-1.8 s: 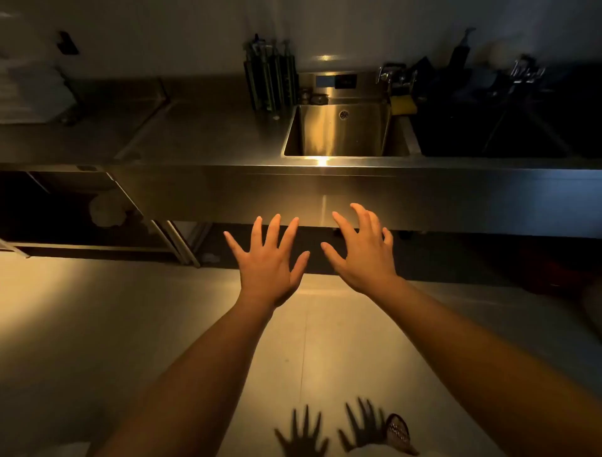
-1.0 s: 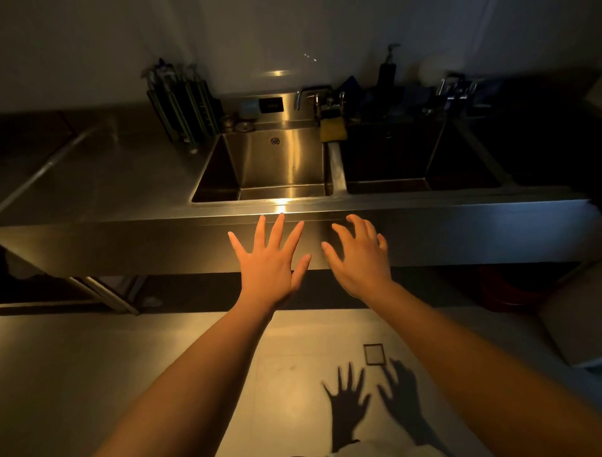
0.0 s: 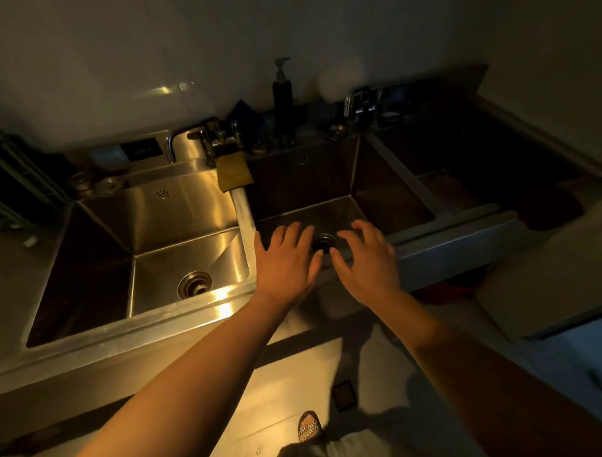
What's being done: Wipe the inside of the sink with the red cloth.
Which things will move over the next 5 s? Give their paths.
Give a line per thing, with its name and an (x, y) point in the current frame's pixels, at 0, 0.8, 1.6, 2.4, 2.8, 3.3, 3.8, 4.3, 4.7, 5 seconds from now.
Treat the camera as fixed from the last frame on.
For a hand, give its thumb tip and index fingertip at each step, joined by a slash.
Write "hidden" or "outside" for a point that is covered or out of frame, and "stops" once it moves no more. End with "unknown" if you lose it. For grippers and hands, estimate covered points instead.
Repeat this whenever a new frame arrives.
red patterned cloth: (546, 206) (546, 206) (546, 206) (546, 206) (546, 206) (546, 206) (547, 198) (551, 198) (544, 199) (477, 222)
left hand: (318, 250)/(308, 224) (394, 206)/(389, 182) (537, 186)/(530, 161) (555, 182)/(553, 159) (556, 190)/(555, 166) (543, 200)/(538, 184) (545, 193)/(540, 184) (556, 198)/(553, 180) (533, 206)/(529, 181) (472, 224)/(477, 196)
right hand: (333, 252)/(340, 235) (403, 202)/(410, 193) (532, 174)/(533, 167) (552, 179)/(558, 167) (556, 191)/(562, 174) (555, 205)/(555, 184) (559, 212)/(556, 187) (555, 210)/(553, 186) (528, 205)/(527, 185) (469, 226)/(476, 198)

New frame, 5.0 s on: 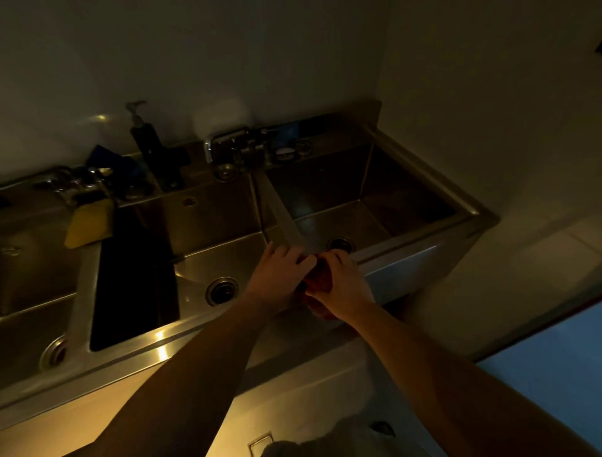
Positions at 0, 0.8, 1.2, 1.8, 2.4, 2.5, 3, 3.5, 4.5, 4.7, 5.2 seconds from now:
red patterned cloth: (320, 283) (210, 319) (197, 280) (195, 235) (188, 248) (190, 251) (190, 266) (192, 270) (209, 288) (210, 293) (213, 296)
left hand: (308, 288)/(315, 255) (171, 295)/(182, 265) (165, 260)/(171, 229) (171, 235)/(189, 215) (188, 262)/(186, 244) (186, 262)/(184, 249) (186, 274)/(189, 252) (185, 267)/(182, 256) (200, 318)/(207, 300) (206, 313)/(208, 301) (204, 310)/(209, 292)
right hand: (304, 290)/(319, 256) (196, 299)/(215, 270) (190, 249)/(193, 232) (190, 243)/(197, 230) (203, 252)/(200, 242) (203, 255)/(200, 246) (201, 269)/(203, 261) (194, 280)/(201, 271) (217, 309)/(216, 289) (214, 304)/(216, 294) (226, 299)/(219, 295)

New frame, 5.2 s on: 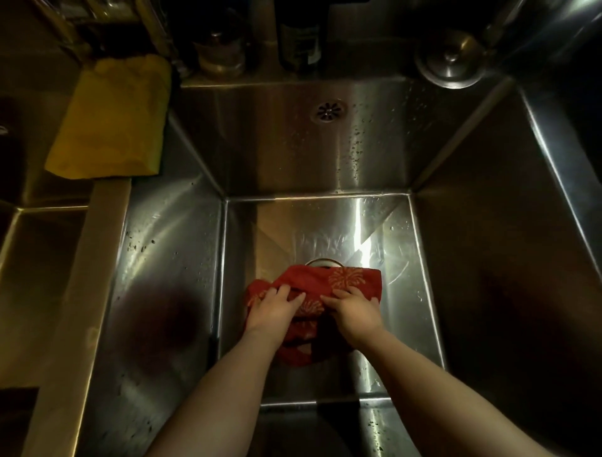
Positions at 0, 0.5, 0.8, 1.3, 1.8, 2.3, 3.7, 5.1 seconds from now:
red patterned cloth: (313, 302) (311, 251) (312, 253) (314, 232) (313, 226) (318, 229) (347, 230) (340, 232)
left hand: (293, 318)/(305, 284) (297, 285)/(308, 251) (303, 280)/(303, 251) (308, 244)/(305, 218) (301, 235)/(308, 209) (302, 252)/(310, 226) (296, 244)/(289, 211) (315, 259)/(325, 219)
right hand: (331, 309)/(319, 292) (320, 278)/(318, 250) (316, 280)/(316, 251) (325, 264)/(321, 230) (317, 238)/(314, 213) (332, 253)/(320, 222) (310, 231)/(324, 201) (332, 246)/(355, 215)

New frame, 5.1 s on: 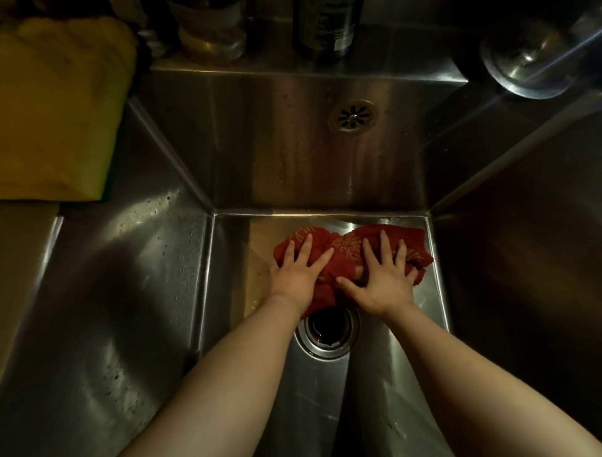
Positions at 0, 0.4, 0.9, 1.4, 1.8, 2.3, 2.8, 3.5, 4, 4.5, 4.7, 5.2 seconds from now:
red patterned cloth: (348, 259) (311, 244) (296, 241) (285, 248) (279, 248) (273, 252) (265, 284) (273, 266) (270, 311) (264, 346) (265, 342) (261, 354)
left hand: (317, 290)/(332, 243) (283, 260)/(291, 221) (286, 258)/(288, 225) (269, 268)/(265, 230) (321, 250)/(290, 220) (287, 257)/(288, 227) (264, 297)/(274, 265) (287, 270)/(282, 242) (280, 325)/(281, 288) (323, 357)/(288, 306) (310, 349)/(289, 305) (261, 371)/(292, 335)
right hand: (338, 275)/(366, 238) (300, 250)/(319, 221) (298, 249)/(308, 226) (317, 259)/(319, 222) (346, 255)/(361, 235) (349, 265)/(365, 239) (351, 278)/(365, 249) (350, 278)/(364, 250) (348, 305)/(358, 275) (357, 313)/(366, 282) (359, 313)/(366, 282) (364, 321)/(370, 291)

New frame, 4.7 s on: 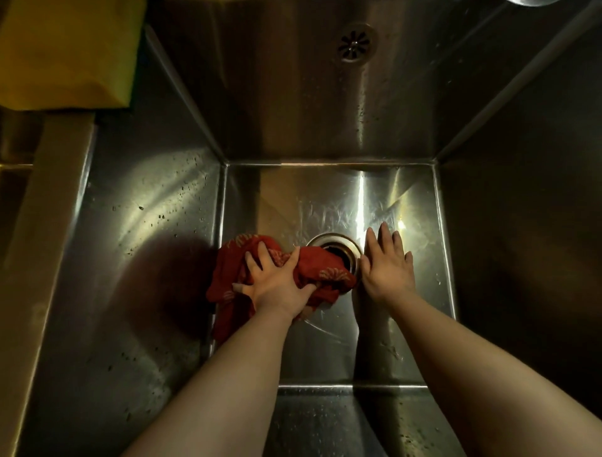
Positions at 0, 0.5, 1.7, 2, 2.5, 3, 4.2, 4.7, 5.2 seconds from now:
red patterned cloth: (276, 277) (272, 286) (263, 285) (265, 277) (267, 260) (274, 277) (342, 215) (344, 210) (376, 215)
left hand: (317, 284)/(297, 246) (272, 300)/(300, 271) (284, 321)/(285, 274) (281, 295)/(287, 268) (283, 275)/(285, 250) (289, 297)/(298, 278) (314, 222)/(319, 192) (294, 234)/(290, 203) (317, 216)/(322, 188)
right hand: (363, 253)/(370, 226) (366, 259)/(374, 233) (364, 261)/(373, 235) (365, 262)/(374, 234) (367, 261)/(373, 234) (373, 260)/(378, 234) (345, 219)/(365, 192) (336, 225)/(350, 192) (338, 226)/(360, 186)

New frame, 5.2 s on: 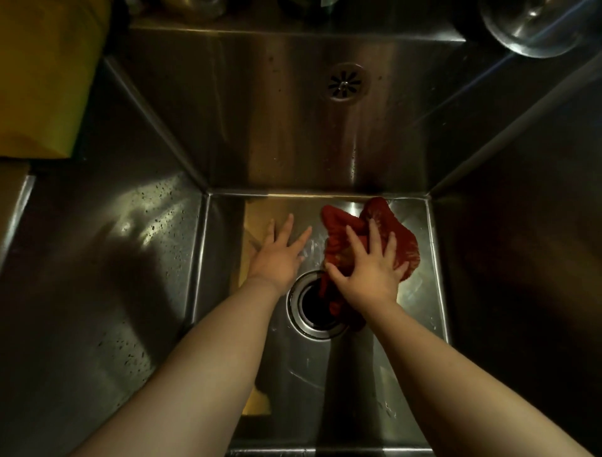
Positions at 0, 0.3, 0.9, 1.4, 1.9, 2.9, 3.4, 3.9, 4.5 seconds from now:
red patterned cloth: (367, 254) (368, 251) (385, 258) (393, 299) (392, 300) (400, 297) (405, 341) (396, 372) (373, 328)
left hand: (304, 252)/(311, 223) (308, 249)/(313, 221) (305, 254)/(311, 225) (298, 272)/(308, 242) (304, 270)/(318, 239) (305, 281)/(316, 250) (296, 319)/(306, 282) (295, 327)/(307, 287) (295, 325)/(307, 284)
right hand: (327, 264)/(350, 223) (340, 248)/(354, 216) (365, 253)/(372, 227) (372, 294)/(379, 270) (370, 288)/(375, 266) (379, 290)/(382, 266) (380, 341)/(384, 310) (387, 415)/(377, 331) (359, 338)/(362, 304)

